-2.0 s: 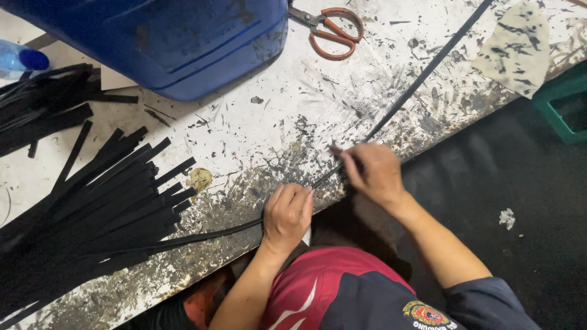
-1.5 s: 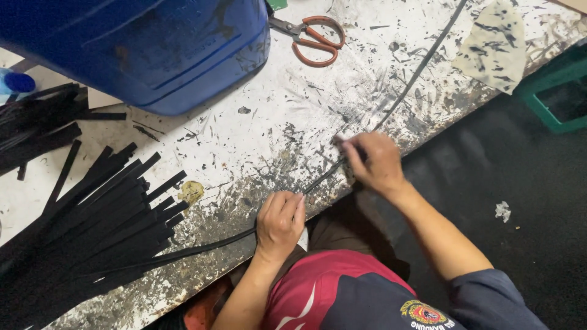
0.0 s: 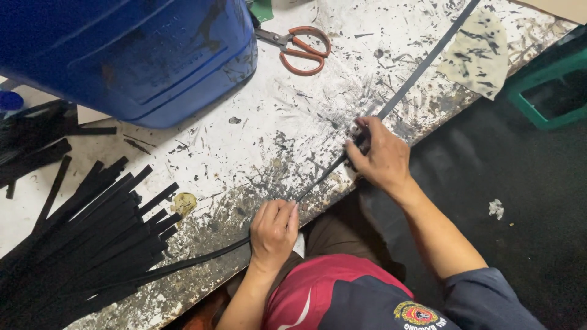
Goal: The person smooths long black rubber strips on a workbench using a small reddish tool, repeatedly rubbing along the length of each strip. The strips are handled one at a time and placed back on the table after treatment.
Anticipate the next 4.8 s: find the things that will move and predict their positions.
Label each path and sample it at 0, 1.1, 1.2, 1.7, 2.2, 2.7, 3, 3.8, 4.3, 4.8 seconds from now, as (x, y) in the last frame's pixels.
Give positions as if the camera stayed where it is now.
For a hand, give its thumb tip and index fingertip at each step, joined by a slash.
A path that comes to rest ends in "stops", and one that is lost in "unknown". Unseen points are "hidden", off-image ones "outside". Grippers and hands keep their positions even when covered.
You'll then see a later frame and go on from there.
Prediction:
long black rubber strip: (339, 160) (351, 155) (349, 154) (323, 153) (300, 180) (305, 166) (310, 160) (316, 157) (314, 162) (331, 144)
small reddish tool: (361, 126) (373, 143) (373, 141) (349, 127) (302, 162) (271, 201) (277, 190) (287, 183) (314, 147) (297, 177)
left hand: (295, 206)/(294, 205) (296, 207)/(294, 206) (291, 213)/(288, 210) (280, 210)/(280, 209) (275, 211)/(275, 210) (274, 211)/(274, 211) (276, 209)/(276, 211) (278, 211)/(277, 210) stops
right hand: (347, 147)/(360, 125) (372, 142)/(372, 137) (371, 142)/(371, 137) (352, 139)/(347, 127) (310, 166)/(303, 159) (279, 203)/(274, 198) (287, 191)/(280, 187) (298, 183)/(293, 183) (322, 149)/(319, 146) (306, 179)/(296, 175)

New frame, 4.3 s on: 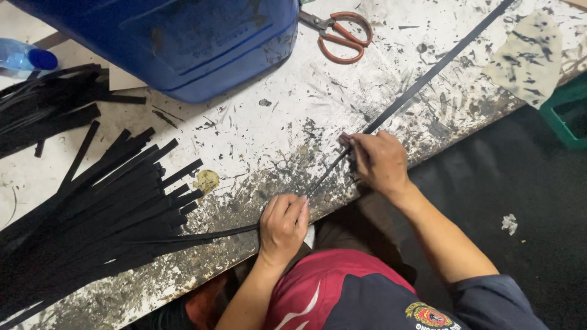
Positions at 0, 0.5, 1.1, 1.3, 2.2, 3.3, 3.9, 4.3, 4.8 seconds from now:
long black rubber strip: (344, 154) (365, 138) (361, 140) (375, 125) (361, 139) (380, 132) (372, 125) (377, 126) (377, 127)
small reddish tool: (346, 139) (325, 168) (324, 163) (346, 141) (303, 185) (321, 176) (329, 156) (298, 188) (332, 152)
left hand: (305, 202)/(305, 201) (306, 201)/(306, 199) (319, 195)/(319, 193) (308, 201)/(307, 199) (303, 200)/(303, 199) (306, 202)/(305, 201) (303, 206)/(301, 203) stops
right hand: (354, 142)/(350, 139) (333, 171)/(325, 166) (329, 165)/(321, 165) (350, 147)/(345, 144) (312, 187)/(314, 187) (331, 177)/(333, 180) (333, 161)/(336, 160) (307, 192)/(310, 191) (337, 158)/(343, 159)

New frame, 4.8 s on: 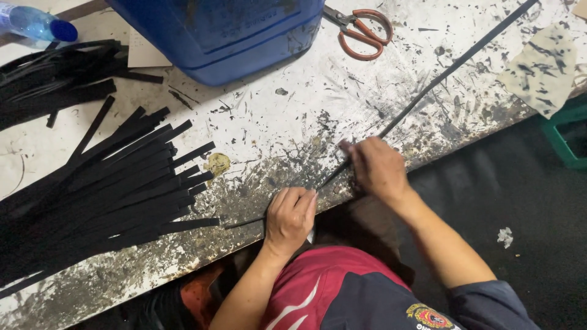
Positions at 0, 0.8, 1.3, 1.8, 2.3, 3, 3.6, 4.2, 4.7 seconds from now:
long black rubber strip: (394, 123) (403, 126) (410, 122) (408, 117) (407, 116) (390, 124) (382, 132) (380, 130) (372, 134)
small reddish tool: (346, 146) (326, 168) (354, 146) (348, 147) (374, 130) (344, 147) (321, 160) (324, 156) (294, 181)
left hand: (314, 195)/(312, 194) (314, 194)/(315, 193) (325, 189)/(323, 189) (324, 187)/(323, 187) (312, 192)/(311, 190) (313, 186)/(313, 185) (302, 195)/(300, 194) (304, 193)/(303, 192) (296, 193)/(295, 195)
right hand: (351, 151)/(357, 153) (332, 171)/(338, 175) (360, 151)/(364, 155) (353, 152)/(356, 153) (378, 136)/(379, 137) (349, 151)/(350, 152) (327, 165)/(329, 165) (330, 159)/(333, 159) (304, 187)/(306, 186)

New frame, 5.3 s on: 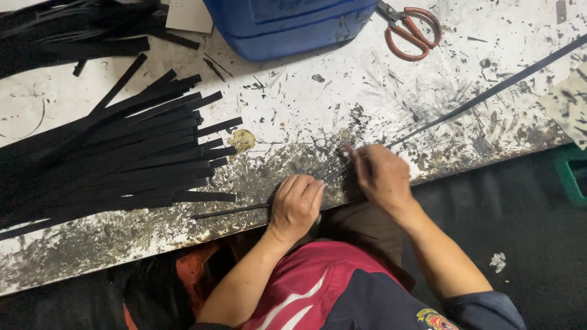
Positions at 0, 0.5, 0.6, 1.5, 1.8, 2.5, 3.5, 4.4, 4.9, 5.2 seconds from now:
long black rubber strip: (407, 137) (409, 137) (408, 139) (399, 138) (397, 139) (398, 138) (388, 141) (385, 141) (382, 142) (363, 155)
small reddish tool: (349, 149) (318, 168) (335, 159) (311, 172) (329, 160) (350, 145) (334, 150) (331, 153) (325, 153) (288, 178)
left hand: (322, 184)/(321, 184) (321, 183)/(320, 187) (322, 185)/(321, 187) (312, 188)/(311, 190) (310, 188)/(307, 189) (309, 191)/(307, 191) (296, 192)/(294, 192) (289, 194)/(287, 194) (294, 190)/(291, 188) (287, 192)/(288, 194)
right hand: (355, 154)/(358, 153) (326, 172)/(329, 174) (345, 164)/(347, 164) (321, 176)/(324, 176) (334, 165)/(336, 165) (358, 153)/(361, 153) (341, 156)/(345, 157) (333, 157)/(335, 157) (332, 157)/(337, 158) (296, 183)/(299, 183)

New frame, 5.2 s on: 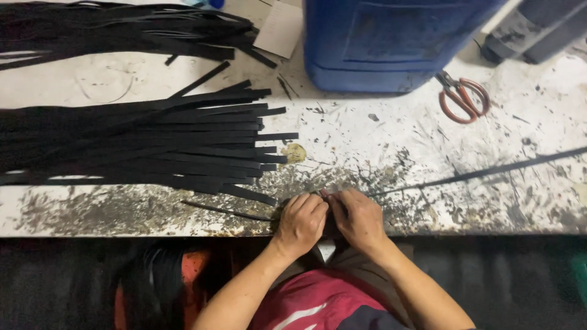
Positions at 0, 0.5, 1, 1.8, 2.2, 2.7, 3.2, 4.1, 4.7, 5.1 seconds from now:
long black rubber strip: (404, 188) (393, 190) (387, 192) (375, 191) (384, 190) (391, 188) (401, 175) (458, 179) (449, 174) (442, 165)
small reddish tool: (326, 195) (321, 196) (330, 191) (329, 188) (335, 188) (337, 188) (410, 161) (410, 172) (463, 173) (449, 163)
left hand: (326, 206)/(325, 208) (317, 207)/(320, 212) (317, 211)/(313, 213) (311, 212)/(311, 213) (320, 212)/(317, 213) (325, 211)/(320, 208) (326, 203)/(324, 206) (352, 203)/(350, 202) (336, 211)/(332, 207) (310, 217)/(308, 215)
right hand: (333, 201)/(335, 202) (330, 199)/(335, 203) (335, 194)/(342, 201) (332, 193)/(341, 199) (341, 192)/(348, 197) (345, 192)/(352, 194) (415, 163)/(418, 172) (412, 178)/(412, 180) (462, 177)/(458, 177) (450, 166)/(447, 166)

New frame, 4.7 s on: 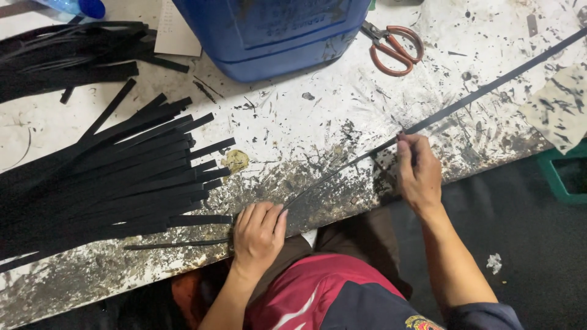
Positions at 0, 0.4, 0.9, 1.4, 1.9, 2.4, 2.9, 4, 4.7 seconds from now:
long black rubber strip: (387, 144) (378, 136) (388, 108) (397, 119) (395, 136) (394, 135) (391, 133) (390, 129) (400, 131)
small reddish tool: (402, 138) (390, 128) (357, 154) (368, 156) (294, 207) (318, 190) (299, 200) (313, 179) (317, 184)
left hand: (286, 212)/(281, 208) (259, 227)/(257, 225) (309, 198)/(306, 196) (297, 212)/(293, 212) (295, 216)/(294, 216) (293, 215)/(292, 216) (292, 212)/(292, 216) (290, 213)/(290, 216) (297, 213)/(295, 214)
right hand: (400, 144)/(399, 143) (390, 132)/(389, 131) (358, 158)/(360, 155) (371, 164)/(363, 153) (298, 216)/(297, 207) (325, 197)/(324, 194) (311, 210)/(309, 205) (316, 188)/(316, 182) (319, 191)/(319, 187)

